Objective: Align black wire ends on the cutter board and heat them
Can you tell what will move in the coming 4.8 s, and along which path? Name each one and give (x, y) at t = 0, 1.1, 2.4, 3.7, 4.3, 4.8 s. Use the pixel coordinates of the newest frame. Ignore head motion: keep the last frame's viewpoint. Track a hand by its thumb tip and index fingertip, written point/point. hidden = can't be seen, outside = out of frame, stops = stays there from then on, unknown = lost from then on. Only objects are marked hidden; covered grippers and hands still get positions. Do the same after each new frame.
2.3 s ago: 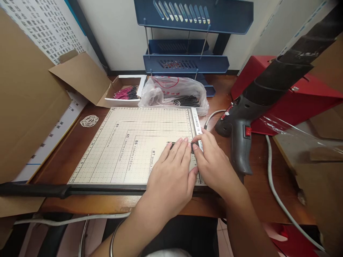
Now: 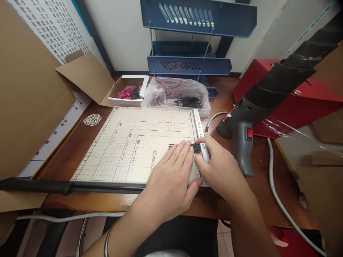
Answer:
bunch of short black wires: (186, 148) (187, 148) (175, 148) (185, 148) stops
left hand: (202, 178)/(194, 149) (204, 178)/(197, 149) (168, 168)/(169, 145) (180, 172)/(182, 148) (180, 172)/(183, 148) (182, 174)/(183, 146)
right hand: (200, 154)/(195, 147) (203, 140)/(201, 136) (175, 161)/(182, 140) (215, 153)/(229, 127) (235, 146)/(251, 129) (250, 123)/(253, 113)

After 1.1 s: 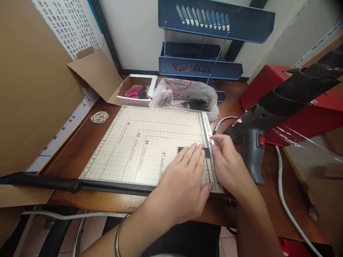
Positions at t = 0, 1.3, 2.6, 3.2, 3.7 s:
bunch of short black wires: (195, 151) (184, 150) (195, 152) stops
left hand: (214, 183)/(206, 153) (177, 171)/(178, 148) (190, 175)/(190, 151) (190, 176)/(192, 151) (192, 178)/(193, 149)
right hand: (213, 144)/(209, 140) (184, 164)/(190, 143) (228, 158)/(243, 133) (246, 152)/(262, 136) (268, 130)/(268, 120)

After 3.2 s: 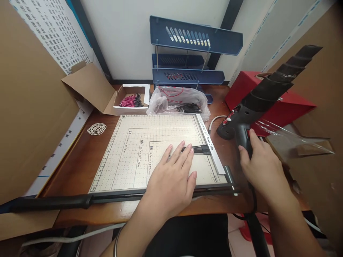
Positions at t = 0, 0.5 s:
right hand: (240, 145)/(250, 130) (254, 125)/(252, 117)

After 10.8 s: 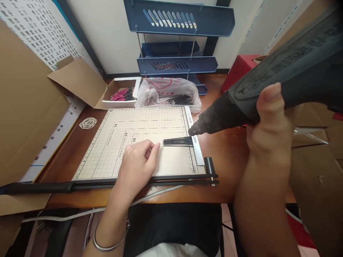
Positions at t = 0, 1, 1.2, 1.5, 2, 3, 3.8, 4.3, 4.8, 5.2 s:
bunch of short black wires: (178, 142) (178, 142) (178, 142) (178, 142) (178, 142) (178, 142) (178, 142) (180, 142) (166, 141) (166, 141)
black heat gun: hidden (276, 78) (281, 77) (294, 72) (288, 75) (283, 77) (287, 74) (290, 73) (281, 69) (279, 72)
left hand: (159, 145)/(154, 157) (157, 144)/(152, 158) (157, 144)/(152, 159) (157, 144)/(151, 159) (157, 144)/(152, 159) (158, 145)/(153, 159) (158, 147)/(150, 160) (185, 159)/(178, 137) (161, 150)/(157, 135) (152, 143)/(145, 150)

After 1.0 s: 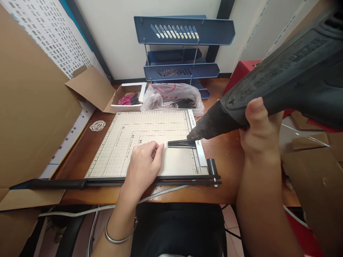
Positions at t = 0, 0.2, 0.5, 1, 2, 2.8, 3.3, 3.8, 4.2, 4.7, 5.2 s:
bunch of short black wires: (182, 144) (182, 144) (182, 144) (182, 144) (182, 144) (182, 144) (184, 144) (171, 143) stops
black heat gun: (271, 87) (274, 86) (285, 82) (279, 85) (275, 87) (278, 85) (280, 83) (273, 80) (272, 82) (270, 82) hidden
left hand: (162, 146)/(157, 159) (162, 146)/(157, 159) (162, 146)/(156, 160) (162, 146)/(157, 159) (163, 146)/(158, 160) (162, 149)/(155, 161) (189, 160)/(182, 139) (165, 151)/(162, 137) (157, 144)/(151, 151) (160, 142)/(152, 147) (159, 141)/(150, 149)
right hand: (248, 108)/(251, 83) (251, 107)/(255, 84) (266, 100)/(277, 66) (263, 109)/(254, 84) (255, 104)/(252, 87) unknown

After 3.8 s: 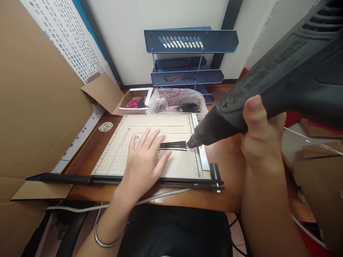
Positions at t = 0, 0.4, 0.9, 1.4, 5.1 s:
black heat gun: (271, 84) (271, 86) (270, 86) hidden (279, 93)
left hand: (168, 152)/(165, 139) (160, 146)/(154, 152) (163, 144)/(155, 149) (162, 142)/(153, 150) (180, 157)/(178, 169)

